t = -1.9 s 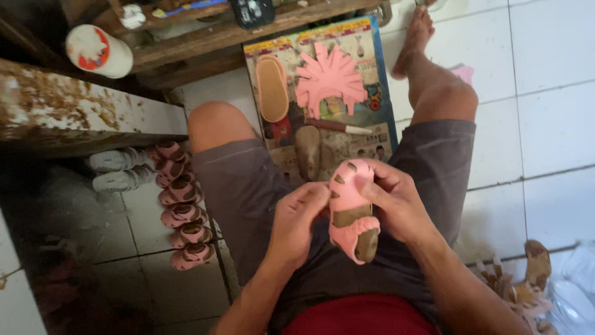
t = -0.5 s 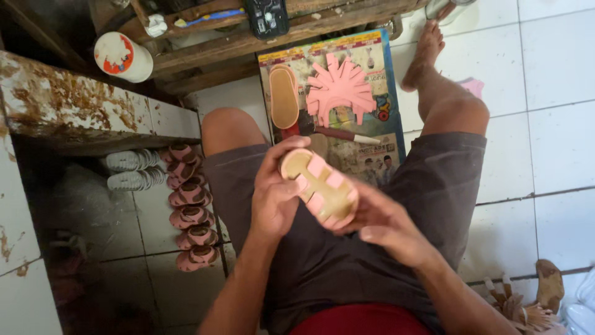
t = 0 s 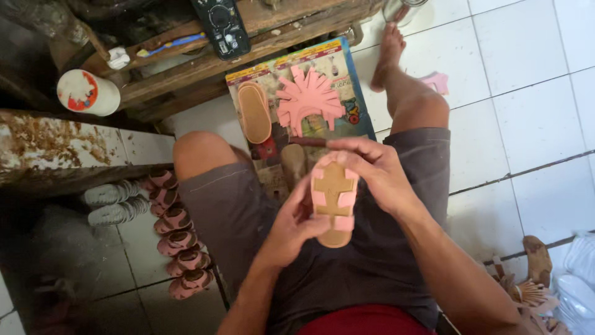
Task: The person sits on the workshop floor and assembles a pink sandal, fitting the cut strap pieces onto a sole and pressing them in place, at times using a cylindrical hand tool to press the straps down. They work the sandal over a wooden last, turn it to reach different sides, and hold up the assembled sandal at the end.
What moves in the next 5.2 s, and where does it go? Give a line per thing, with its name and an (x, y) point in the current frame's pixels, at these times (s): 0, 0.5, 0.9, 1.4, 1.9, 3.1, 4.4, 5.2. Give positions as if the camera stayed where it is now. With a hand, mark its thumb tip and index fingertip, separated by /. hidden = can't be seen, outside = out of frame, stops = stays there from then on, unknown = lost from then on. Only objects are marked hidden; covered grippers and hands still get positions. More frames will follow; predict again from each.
pink sandal on wooden last: (334, 200) (316, 182) (317, 183) (320, 184) (323, 187) (347, 214) (336, 198) (347, 196)
left hand: (325, 219)/(317, 169) (313, 209)/(298, 159) (309, 206)/(303, 159) (314, 211)/(304, 162) (316, 218)/(306, 168) (318, 211)/(343, 204) (316, 203)/(350, 200) (340, 230)/(337, 195)
right hand: (344, 158)/(334, 145) (339, 195)/(326, 162) (340, 194)/(326, 162) (342, 195)/(330, 163) (344, 199)/(332, 168) (361, 192)/(353, 170) (348, 162)/(335, 160) (360, 160)/(339, 155)

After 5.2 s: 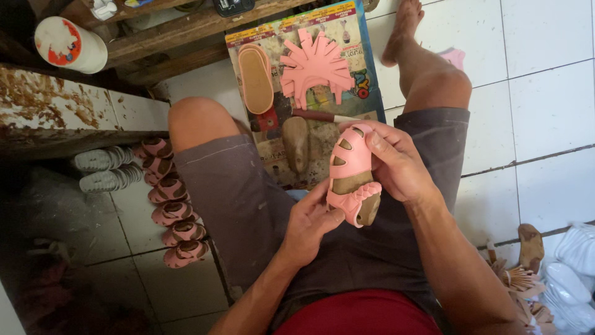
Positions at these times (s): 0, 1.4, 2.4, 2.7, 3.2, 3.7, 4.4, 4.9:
pink sandal on wooden last: (353, 176) (334, 176) (346, 190) (358, 241) (364, 287) (371, 287) (355, 280) (357, 283)
left hand: (342, 213)/(342, 175) (316, 191)/(341, 169) (332, 225)/(330, 187) (325, 252)/(328, 220) (326, 306)/(329, 289) (338, 304)/(344, 281) (334, 286)/(341, 267) (338, 284)/(338, 272)
right hand: (372, 135)/(347, 129) (345, 143)/(330, 132) (370, 168)/(343, 142) (372, 247)/(370, 231) (388, 306)/(377, 287) (392, 303)/(381, 274) (382, 264)/(363, 243) (384, 266)/(367, 245)

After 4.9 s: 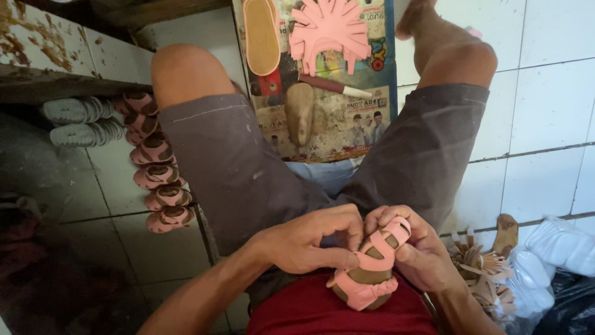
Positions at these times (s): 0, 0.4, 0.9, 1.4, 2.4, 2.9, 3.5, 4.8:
pink sandal on wooden last: (372, 264) (375, 259) (371, 265) (364, 265) (372, 277) (389, 269) (398, 208) (399, 142)
left hand: (353, 265)/(353, 251) (352, 259)/(356, 246) (349, 251)/(350, 252) (342, 250)/(344, 253) (351, 269)/(359, 253) (383, 289)/(395, 246) (405, 239)/(392, 167) (408, 194)/(371, 100)
right hand: (402, 248)/(383, 225) (405, 246)/(387, 220) (401, 246)/(383, 222) (394, 246)/(374, 224) (402, 276)/(387, 248) (408, 262)/(386, 218) (414, 218)/(411, 178) (426, 166)/(399, 147)

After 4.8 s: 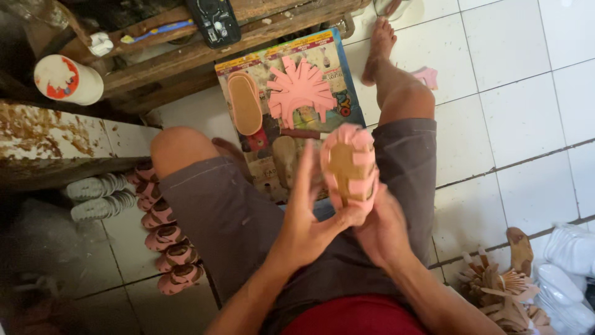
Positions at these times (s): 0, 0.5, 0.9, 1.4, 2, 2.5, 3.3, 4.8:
pink sandal on wooden last: (350, 171) (338, 153) (308, 166) (291, 177) (293, 177) (294, 174) (282, 187) (309, 208)
left hand: (356, 210)/(315, 145) (332, 189)/(309, 132) (281, 160)/(307, 131) (254, 161)/(295, 140) (256, 163)/(297, 145) (261, 161)/(296, 144) (287, 216)/(283, 153) (313, 208)/(300, 177)
right hand: (381, 188)/(358, 176) (338, 205)/(358, 189) (355, 197)/(359, 181) (326, 197)/(321, 186) (316, 187)/(310, 179) (316, 185)/(313, 180) (311, 210)/(311, 186) (330, 212)/(324, 184)

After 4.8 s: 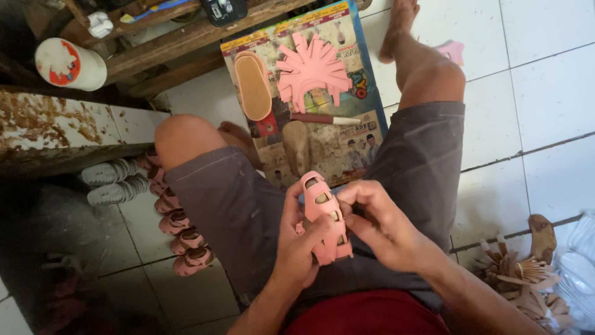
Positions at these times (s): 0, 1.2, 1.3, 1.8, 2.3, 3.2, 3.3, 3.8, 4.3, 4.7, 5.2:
pink sandal on wooden last: (324, 218) (323, 231) (323, 229) (323, 230) (337, 269) (328, 205) (335, 209) (342, 236) (337, 250) (335, 253) (331, 237)
left hand: (328, 218)/(314, 180) (319, 226)/(314, 196) (319, 224)/(315, 195) (322, 227)/(320, 194) (340, 281)/(344, 226) (320, 210)/(322, 175) (327, 214)/(328, 182) (322, 224)/(332, 206) (330, 233)/(337, 227) (329, 233)/(331, 227) (326, 243)/(330, 211)
right hand: (348, 222)/(341, 193) (347, 227)/(344, 229) (348, 226)/(343, 227) (347, 232)/(347, 233) (358, 292)/(319, 216) (358, 212)/(355, 170) (357, 209)/(343, 184) (352, 216)/(338, 197) (342, 230)/(333, 219) (342, 231)/(332, 223) (340, 209)/(325, 199)

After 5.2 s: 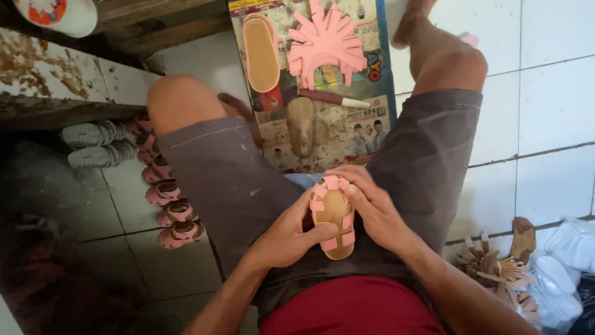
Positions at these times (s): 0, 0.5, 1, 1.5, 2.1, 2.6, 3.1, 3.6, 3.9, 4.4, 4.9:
pink sandal on wooden last: (334, 217) (332, 209) (303, 142) (249, 144) (218, 161) (231, 158) (201, 182) (148, 135) (115, 101) (124, 98) (124, 98)
tan insole with pink edge: (260, 54) (260, 54) (260, 54) (260, 54) (260, 54) (260, 54) (260, 54) (260, 54) (260, 54) (260, 54) (238, 19)
left hand: (330, 223)/(334, 190) (343, 217)/(339, 178) (258, 142)/(279, 94) (132, 146)/(167, 98) (44, 158)/(66, 110) (79, 150)/(99, 99) (104, 194)/(124, 177) (63, 127)/(63, 126) (6, 55)/(10, 63) outside outside
right hand: (346, 188)/(330, 177) (346, 201)/(340, 166) (344, 186)/(345, 148) (315, 137)/(311, 117) (301, 123)/(305, 102) (305, 123)/(310, 104) (292, 109)/(296, 96) (287, 95)/(289, 82) (296, 74)/(298, 60) (259, 53)/(265, 40) (270, 51)/(272, 32)

